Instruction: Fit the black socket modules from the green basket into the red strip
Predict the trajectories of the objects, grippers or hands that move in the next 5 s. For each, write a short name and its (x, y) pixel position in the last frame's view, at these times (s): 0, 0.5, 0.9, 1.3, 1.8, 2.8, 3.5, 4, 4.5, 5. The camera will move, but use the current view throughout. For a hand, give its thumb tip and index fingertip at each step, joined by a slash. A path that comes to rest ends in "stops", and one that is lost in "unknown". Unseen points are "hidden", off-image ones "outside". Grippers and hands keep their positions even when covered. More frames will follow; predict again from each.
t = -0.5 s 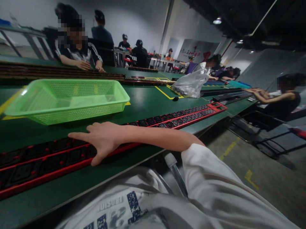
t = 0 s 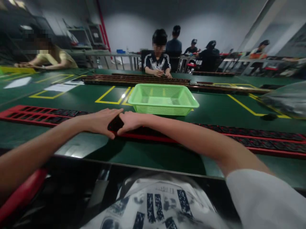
long red strip with black socket modules: (153, 132) (149, 127) (137, 122) (142, 123) (144, 122) stops
left hand: (112, 135)/(121, 110) (139, 139)/(150, 116) (107, 127)/(119, 109) (123, 132)/(129, 111) (163, 126)/(160, 114) (166, 129)/(163, 115) stops
right hand: (119, 135)/(117, 118) (196, 139)/(187, 117) (159, 133)/(156, 112) (158, 134)/(154, 111) (174, 133)/(174, 115) (229, 124)/(228, 126) (224, 121)/(232, 125) (218, 124)/(224, 125) (221, 124)/(224, 125) (221, 124)/(224, 126)

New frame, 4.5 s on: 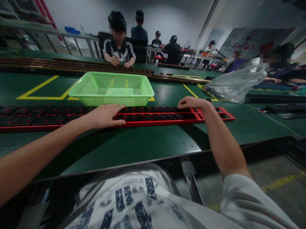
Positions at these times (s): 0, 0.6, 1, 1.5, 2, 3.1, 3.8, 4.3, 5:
right hand: (176, 109)/(180, 110) (177, 109)/(180, 110) (180, 109)/(181, 110) (183, 110)/(181, 110) (183, 109)/(182, 110) (175, 109)/(182, 110) (178, 108)/(183, 110) (171, 107)/(179, 109) (163, 109)/(165, 111)

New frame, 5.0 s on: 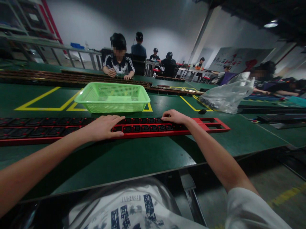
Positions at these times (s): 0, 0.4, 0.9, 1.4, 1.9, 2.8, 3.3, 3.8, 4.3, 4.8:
right hand: (160, 119)/(163, 121) (157, 120)/(155, 121) (154, 122)/(151, 121) (150, 122)/(146, 121) (150, 122)/(147, 122) (150, 124)/(144, 120) (148, 126)/(142, 117) (146, 134)/(139, 119) stops

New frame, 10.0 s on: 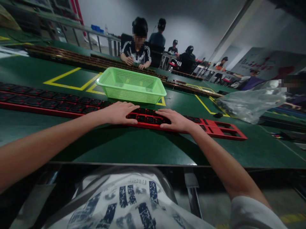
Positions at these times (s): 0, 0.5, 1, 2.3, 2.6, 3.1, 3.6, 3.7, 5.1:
right hand: (158, 127)/(154, 113) (158, 126)/(157, 114) (158, 126)/(158, 116) stops

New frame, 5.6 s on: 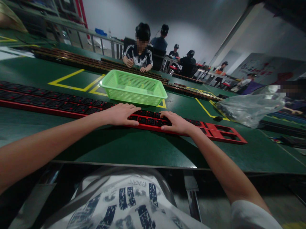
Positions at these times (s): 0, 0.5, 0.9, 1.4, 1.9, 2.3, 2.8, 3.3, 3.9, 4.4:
right hand: (159, 128)/(159, 119) (159, 128)/(159, 119) (159, 128)/(159, 119) (159, 128)/(157, 116) (159, 128)/(154, 113) stops

